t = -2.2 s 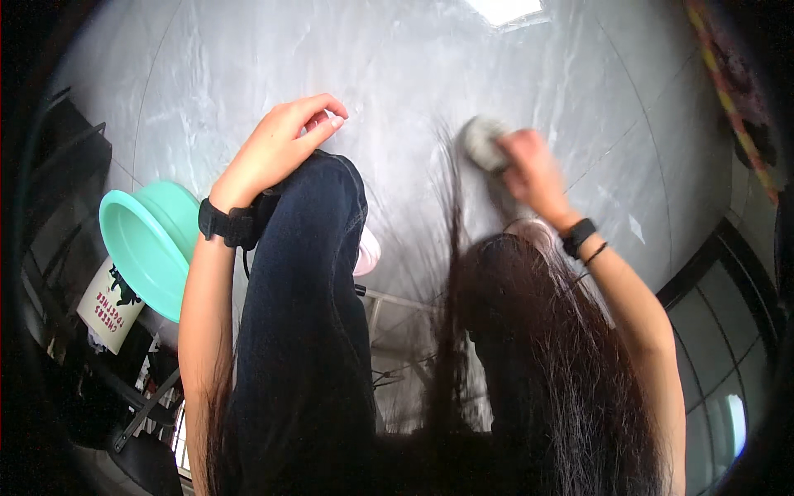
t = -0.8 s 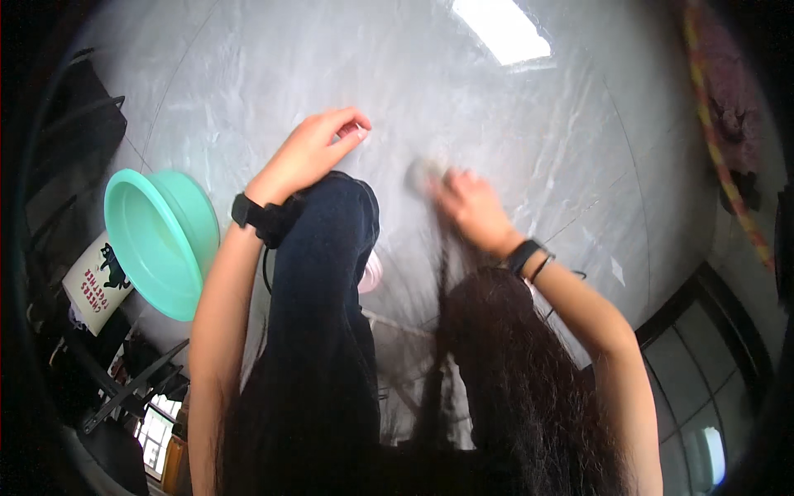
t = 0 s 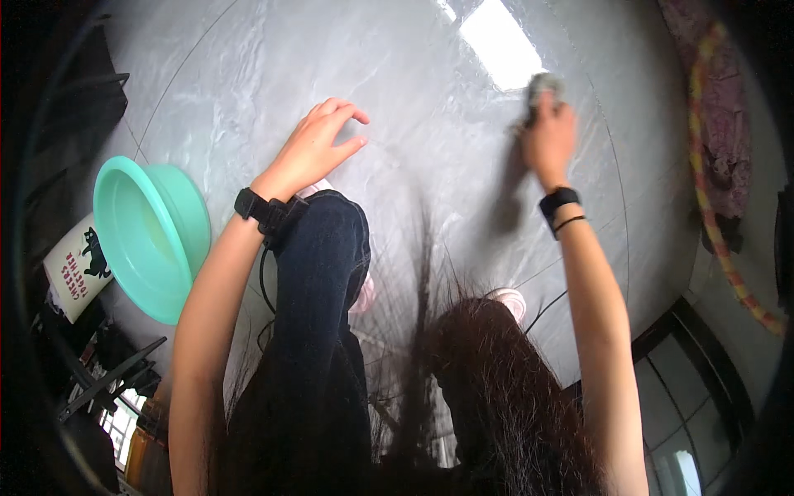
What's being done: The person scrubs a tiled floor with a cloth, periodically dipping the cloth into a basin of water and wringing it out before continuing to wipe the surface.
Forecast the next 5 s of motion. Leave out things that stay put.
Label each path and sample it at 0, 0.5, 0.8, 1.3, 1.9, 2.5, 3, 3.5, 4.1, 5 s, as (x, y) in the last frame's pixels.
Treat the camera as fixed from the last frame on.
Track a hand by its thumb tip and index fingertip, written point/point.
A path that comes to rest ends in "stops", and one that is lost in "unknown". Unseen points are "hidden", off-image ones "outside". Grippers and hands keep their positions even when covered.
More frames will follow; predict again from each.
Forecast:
gray cleaning cloth: (543, 95) (510, 109) (553, 66) (392, 136) (484, 24) (461, 78) (346, 101) (400, 36) (389, 62) (401, 255)
left hand: (359, 137)/(361, 119) (342, 141)/(347, 101) (339, 132)/(341, 94) (316, 110)/(315, 88) (317, 98)/(312, 80) (296, 113)/(291, 102) (296, 119)/(292, 106) (290, 126)/(286, 113) (268, 122)/(271, 116) (290, 122)/(294, 115)
right hand: (533, 119)/(543, 89) (518, 134)/(516, 101) (542, 67)/(555, 53) (420, 146)/(399, 126) (486, 44)/(476, 18) (475, 97)/(462, 71) (373, 118)/(354, 97) (408, 62)/(399, 34) (393, 88)/(385, 61) (427, 263)/(406, 254)

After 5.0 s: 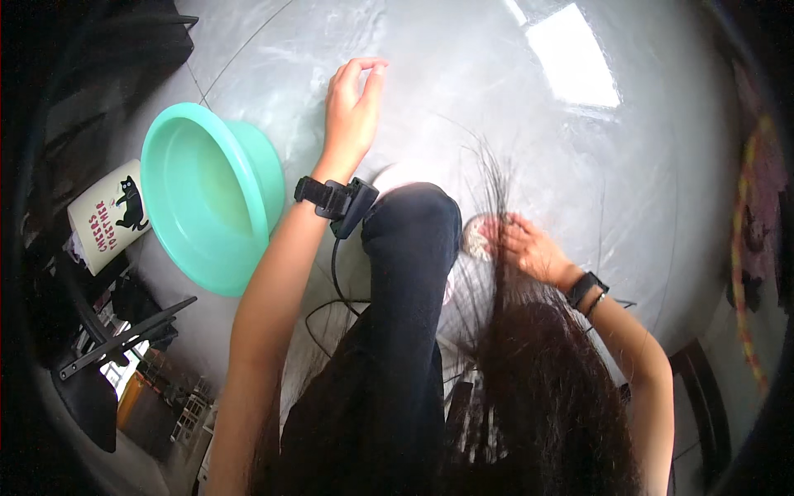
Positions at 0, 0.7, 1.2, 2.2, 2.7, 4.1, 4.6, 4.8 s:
gray cleaning cloth: (481, 238) (460, 74) (496, 185) (527, 99) (442, 237) (454, 227) (471, 204) (490, 221)
left hand: (377, 66)/(380, 61) (382, 53)/(380, 51) (364, 64)/(368, 57) (374, 184)/(383, 173) (350, 174)/(355, 171) (401, 96)/(408, 90) (420, 119)/(426, 113) (423, 118)/(430, 113)
right hand: (509, 251)/(487, 238) (492, 113)/(449, 87) (513, 203)/(489, 181) (539, 120)/(533, 91) (453, 243)/(430, 226) (477, 225)/(458, 211) (494, 223)/(476, 197) (504, 238)/(487, 220)

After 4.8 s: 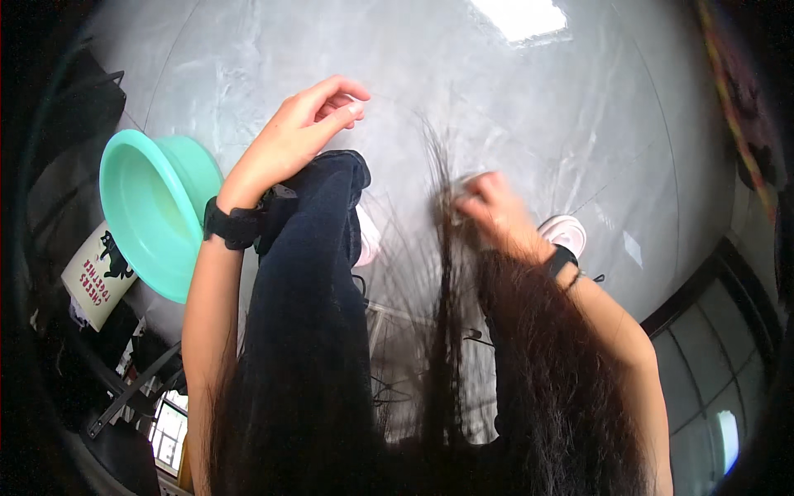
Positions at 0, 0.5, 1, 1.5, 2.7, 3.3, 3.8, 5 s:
gray cleaning cloth: (462, 196) (483, 165) (566, 99) (442, 203) (569, 169) (469, 231) (501, 170) (484, 253)
left hand: (355, 103)/(365, 97) (355, 111)/(366, 103) (356, 104)/(364, 98) (358, 112)/(367, 104) (337, 109)/(348, 104) (336, 108)/(345, 103) (340, 117)/(352, 111) (335, 116)/(349, 107)
right hand: (481, 211)/(458, 196) (499, 189)/(487, 163) (575, 120)/(576, 83) (464, 221)/(451, 208) (586, 181)/(590, 153) (491, 248)/(476, 221) (526, 198)/(505, 162) (502, 272)/(495, 241)

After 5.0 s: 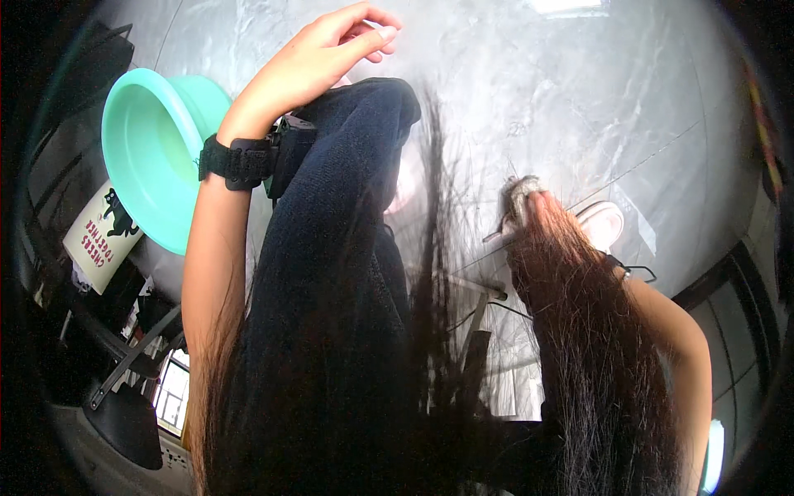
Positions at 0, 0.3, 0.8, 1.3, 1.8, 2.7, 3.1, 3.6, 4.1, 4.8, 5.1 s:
gray cleaning cloth: (521, 201) (469, 201) (441, 236) (531, 147) (462, 83) (108, 178) (130, 182) (134, 173) (174, 109) (177, 116) (178, 119)
left hand: (381, 29)/(393, 25) (391, 32)/(404, 27) (395, 33)/(406, 29) (396, 36)/(408, 29) (411, 44)/(422, 24) (89, 184)/(94, 177) (104, 185)/(103, 184) (112, 178)/(106, 172) (167, 110)/(156, 111) (195, 108)/(195, 105) (202, 112)/(200, 107)
right hand: (538, 223)/(533, 190) (487, 210)/(480, 192) (448, 252)/(436, 241) (543, 150)/(527, 138) (529, 59)/(470, 47) (529, 110)/(499, 102) (524, 114)/(499, 105) (510, 128)/(492, 121) (512, 118)/(495, 113) (503, 136)/(490, 135) (494, 132)/(483, 131)

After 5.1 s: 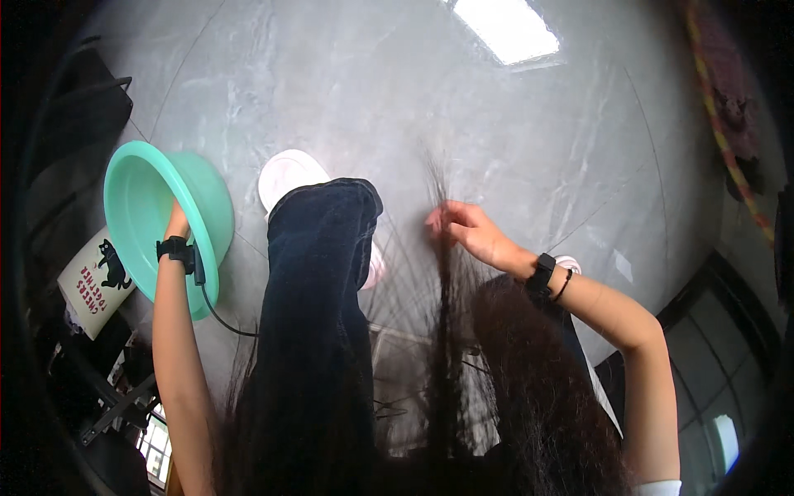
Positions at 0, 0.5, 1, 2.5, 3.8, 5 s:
gray cleaning cloth: (171, 202) (173, 207) (174, 217) (184, 236) (208, 252) (197, 246)
left hand: (190, 189)/(188, 183) (166, 189)/(172, 177) (149, 199)/(151, 199) (166, 223)/(184, 188) (204, 222)/(208, 228) (184, 223)/(194, 210)

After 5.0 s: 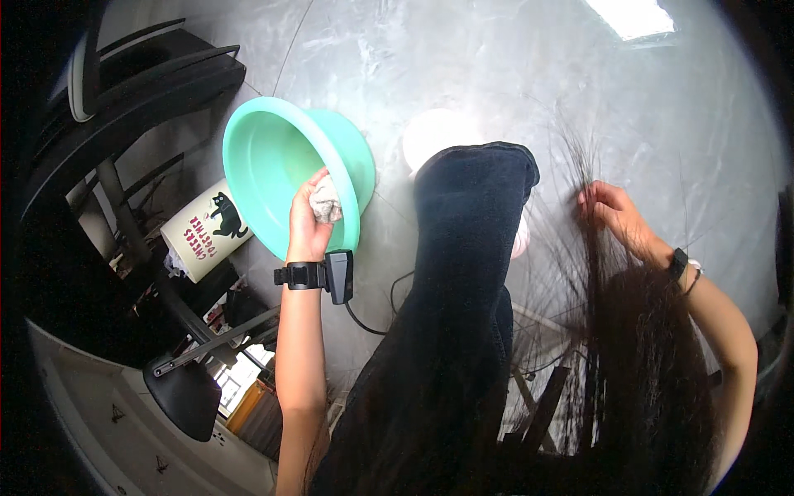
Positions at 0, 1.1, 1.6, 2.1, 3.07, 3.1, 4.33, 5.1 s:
gray cleaning cloth: (325, 200) (326, 198) (319, 198) (312, 172) (313, 201) (311, 202) (559, 55) (584, 79)
left hand: (313, 177)/(324, 165) (318, 170)/(325, 171) (298, 162)/(311, 174) (272, 163)/(298, 150) (287, 172)/(299, 180) (285, 173)/(297, 180) outside/(547, 5) (552, 49)/(557, 43)
right hand: (591, 204)/(582, 202) (589, 201)/(580, 200) (588, 198)/(580, 199) (586, 198)/(580, 199) (589, 198)/(582, 198) (589, 198)/(582, 198) (577, 68)/(567, 55) (622, 87)/(600, 79)

